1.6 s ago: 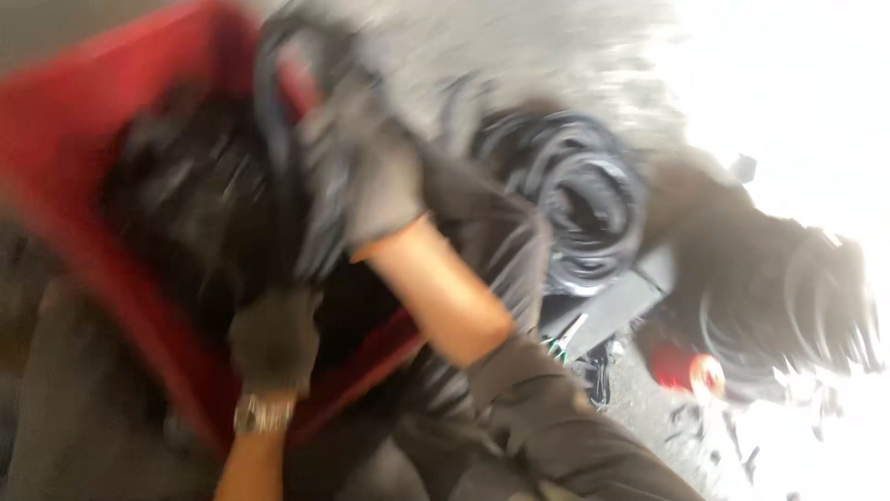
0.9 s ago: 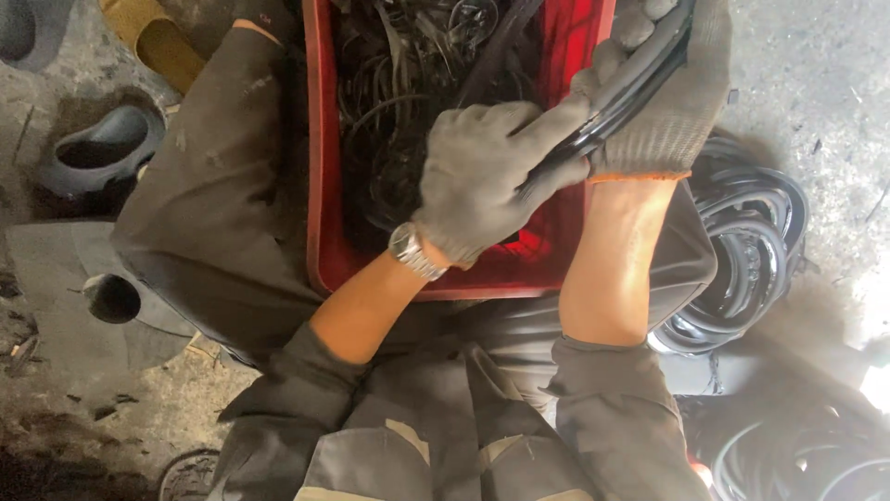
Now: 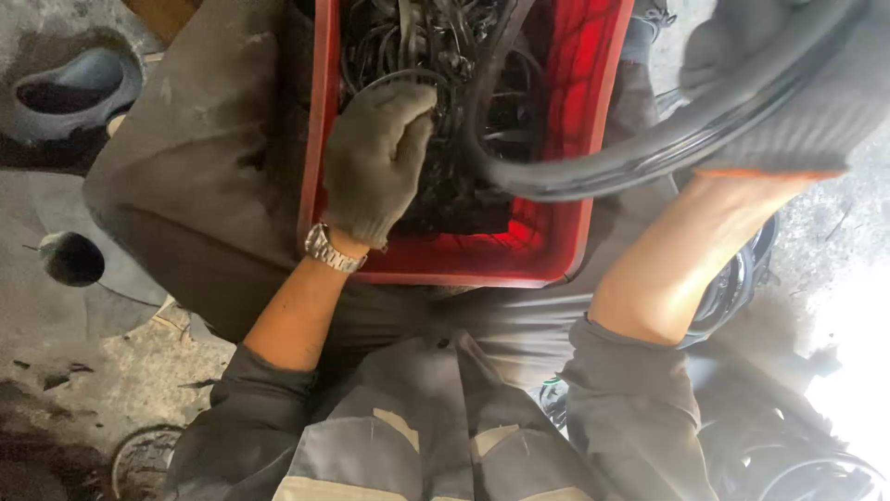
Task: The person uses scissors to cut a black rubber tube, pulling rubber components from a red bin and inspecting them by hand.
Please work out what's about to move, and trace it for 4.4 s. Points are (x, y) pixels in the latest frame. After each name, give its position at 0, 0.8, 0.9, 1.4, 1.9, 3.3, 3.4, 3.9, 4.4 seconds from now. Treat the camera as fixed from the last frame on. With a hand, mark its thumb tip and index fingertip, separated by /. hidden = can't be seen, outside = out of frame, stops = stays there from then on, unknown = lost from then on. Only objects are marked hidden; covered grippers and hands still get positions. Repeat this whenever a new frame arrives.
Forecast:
bundle of black rubber rings: (654, 146) (539, 137) (502, 150) (403, 159) (469, 111) (527, 98) (525, 98) (503, 127) (502, 124)
green-handled scissors: hidden hidden hidden (590, 352) (577, 342) (633, 339) (638, 339) (599, 234) (571, 219)
left hand: (427, 127)/(434, 106) (455, 100)/(469, 79) (433, 95)/(416, 56) (359, 68)/(425, 78) (425, 37)/(497, 65) outside/(565, 46) outside/(561, 50) (464, 3)/(517, 44) (453, 58)/(527, 88)
right hand: (777, 31)/(768, 24) (574, 69)/(551, 41) (508, 122)/(505, 81) (628, 339)/(622, 351) (571, 346)/(579, 346) (587, 349)/(594, 344) (620, 336)/(626, 334) (555, 271)/(582, 244) (500, 234)/(519, 214)

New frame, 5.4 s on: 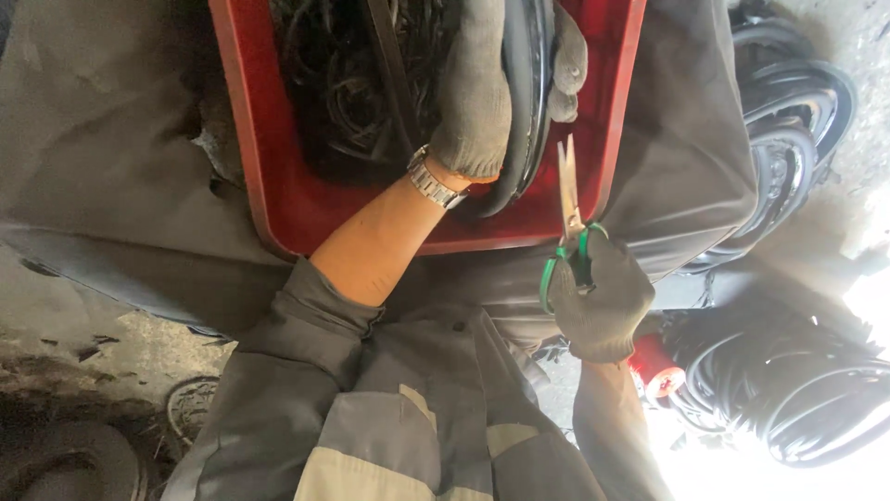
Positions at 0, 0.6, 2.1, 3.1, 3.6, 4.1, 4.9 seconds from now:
green-handled scissors: (573, 225) (546, 221) (535, 211) (536, 196) (543, 178) (551, 219) (544, 197)
left hand: outside/(563, 40) outside/(548, 38) outside/(542, 33) outside/(538, 31) outside/(550, 32) outside/(553, 41) outside/(547, 36)
right hand: (559, 256)/(575, 238) (533, 253)/(553, 229) (516, 243)/(547, 212) (514, 230)/(551, 205) (526, 213)/(556, 197) (543, 251)/(562, 228) (523, 229)/(558, 199)

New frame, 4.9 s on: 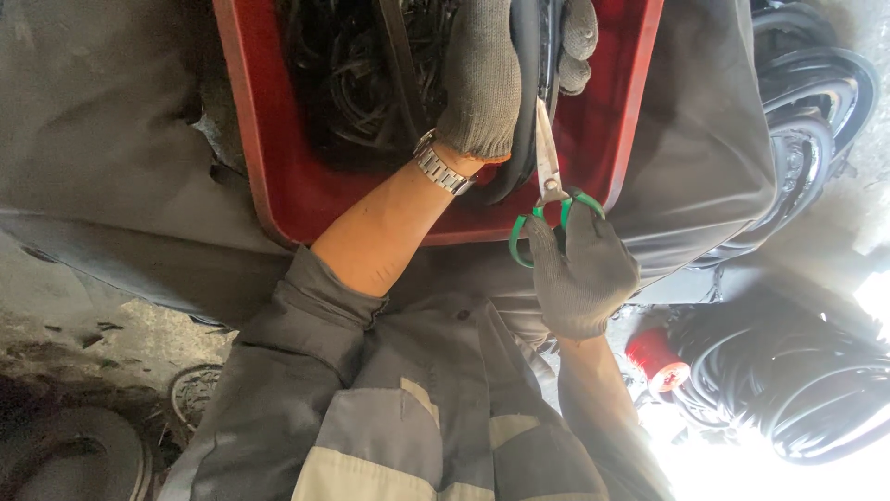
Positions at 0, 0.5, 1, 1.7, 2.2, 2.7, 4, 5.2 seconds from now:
bundle of black rubber rings: (534, 77) (529, 77) (531, 77) (531, 82) (543, 86) (560, 83) (525, 14) (532, 50)
green-handled scissors: (551, 186) (548, 175) (554, 158) (564, 133) (576, 102) (599, 56) (546, 193) (546, 169)
left hand: outside/(558, 13) outside/(554, 8) outside/(557, 11) outside/(556, 12) outside/(564, 32) outside/(584, 34) outside outside
right hand: (528, 220)/(566, 189) (526, 214)/(569, 179) (529, 200)/(573, 167) (544, 183)/(591, 147) (564, 168)/(602, 143) (591, 131)/(631, 112) (537, 238)/(561, 217) (521, 203)/(558, 179)

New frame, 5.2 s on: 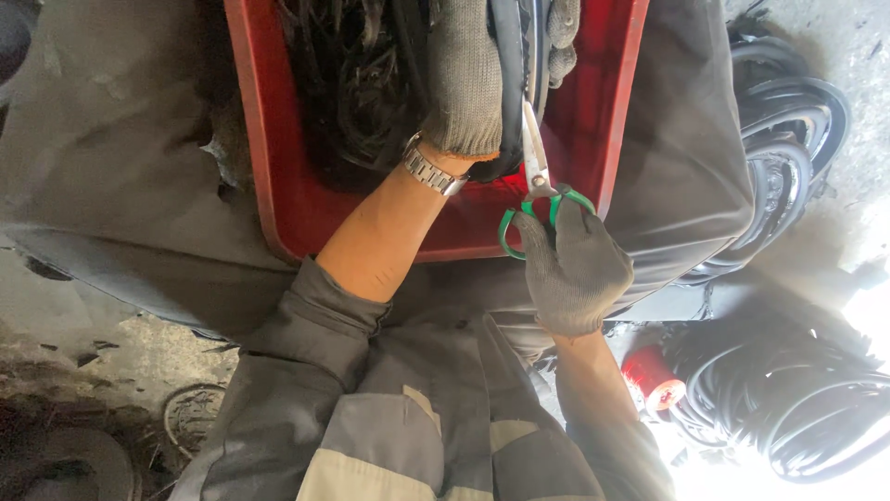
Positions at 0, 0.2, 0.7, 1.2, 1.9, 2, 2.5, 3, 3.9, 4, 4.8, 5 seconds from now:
bundle of black rubber rings: (520, 72) (544, 66) (533, 73) stops
green-handled scissors: (538, 181) (540, 168) (550, 205) (546, 200) (544, 179) (543, 177) (541, 170) (553, 178) (548, 181) (547, 179) (542, 172) (542, 170)
left hand: outside outside/(560, 16) outside/(557, 3) outside/(555, 4) outside/(551, 6) outside/(551, 5) outside/(548, 2) outside/(552, 17) stops
right hand: (515, 214)/(549, 190) (522, 208)/(558, 178) (544, 232)/(566, 212) (529, 234)/(563, 212) (522, 209)/(569, 180) (523, 206)/(571, 177) (520, 199)/(571, 172) (534, 209)/(566, 184) (526, 211)/(561, 183) (526, 211)/(561, 183) (520, 201)/(567, 176) (518, 200)/(568, 173)

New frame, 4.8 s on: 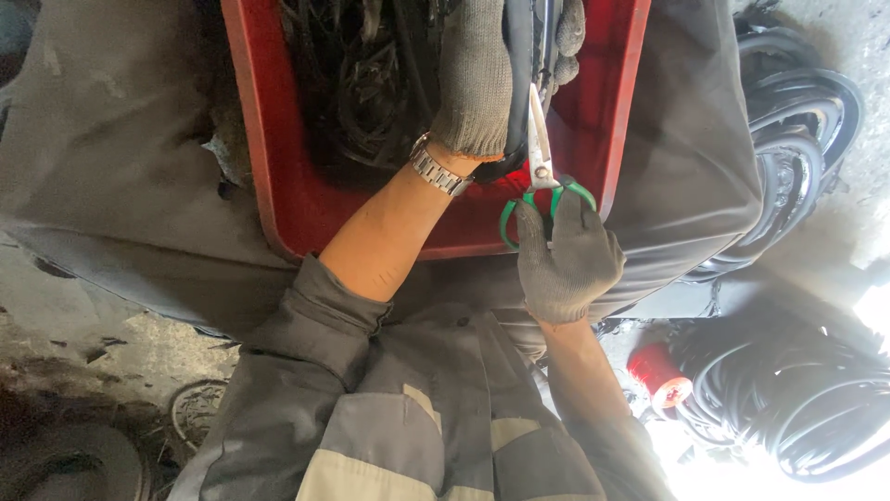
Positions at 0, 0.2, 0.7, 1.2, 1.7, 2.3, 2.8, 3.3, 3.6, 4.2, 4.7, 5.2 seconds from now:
green-handled scissors: (541, 173) (540, 170) (542, 163) (544, 153) (543, 148) (543, 145) (551, 133) (543, 125) (549, 120) (548, 113) (542, 104) (539, 98)
left hand: outside/(545, 12) outside/(546, 11) outside/(547, 7) outside/(546, 16) outside/(539, 15) outside/(538, 18) (497, 4)/(544, 25) (501, 31)/(529, 34) (499, 29)/(529, 32) (502, 34)/(527, 27) (492, 49)/(517, 34) (498, 15)/(535, 38)
right hand: (518, 202)/(566, 176) (517, 200)/(567, 173) (520, 196)/(568, 169) (523, 189)/(570, 160) (523, 187)/(570, 156) (522, 185)/(568, 156) (526, 178)/(575, 150) (524, 174)/(569, 143) (527, 171)/(576, 137) (529, 168)/(572, 138) (523, 157)/(569, 136) (524, 149)/(564, 130)

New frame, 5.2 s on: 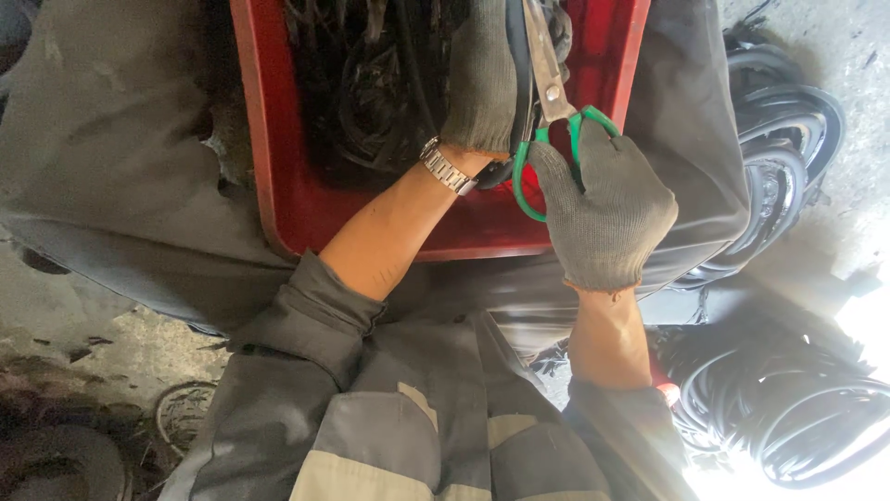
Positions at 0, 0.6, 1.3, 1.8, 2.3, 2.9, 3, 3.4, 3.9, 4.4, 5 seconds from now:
bundle of black rubber rings: (523, 77) (527, 80) (529, 68) (532, 77) (535, 73) (539, 72) (541, 72) (527, 85) (525, 86) (526, 88) (535, 91)
green-handled scissors: (552, 95) (555, 143) (545, 168) (553, 157) (550, 150) (555, 156) (556, 156) (546, 137) (553, 180) (543, 194) (558, 164)
left hand: (512, 12)/(547, 37) outside/(536, 5) (492, 5)/(541, 20) outside/(524, 19) outside/(558, 18) (510, 6)/(560, 30) (509, 16)/(550, 29) (499, 7)/(560, 24) outside/(554, 26) outside/(549, 22) outside/(565, 36)
right hand: (534, 146)/(575, 128) (564, 189)/(560, 167) (518, 205)/(568, 167) (526, 195)/(570, 162) (525, 187)/(575, 151) (530, 191)/(572, 153) (528, 191)/(575, 153) (519, 176)/(566, 146) (536, 214)/(570, 185) (524, 228)/(557, 198) (535, 206)/(569, 184)

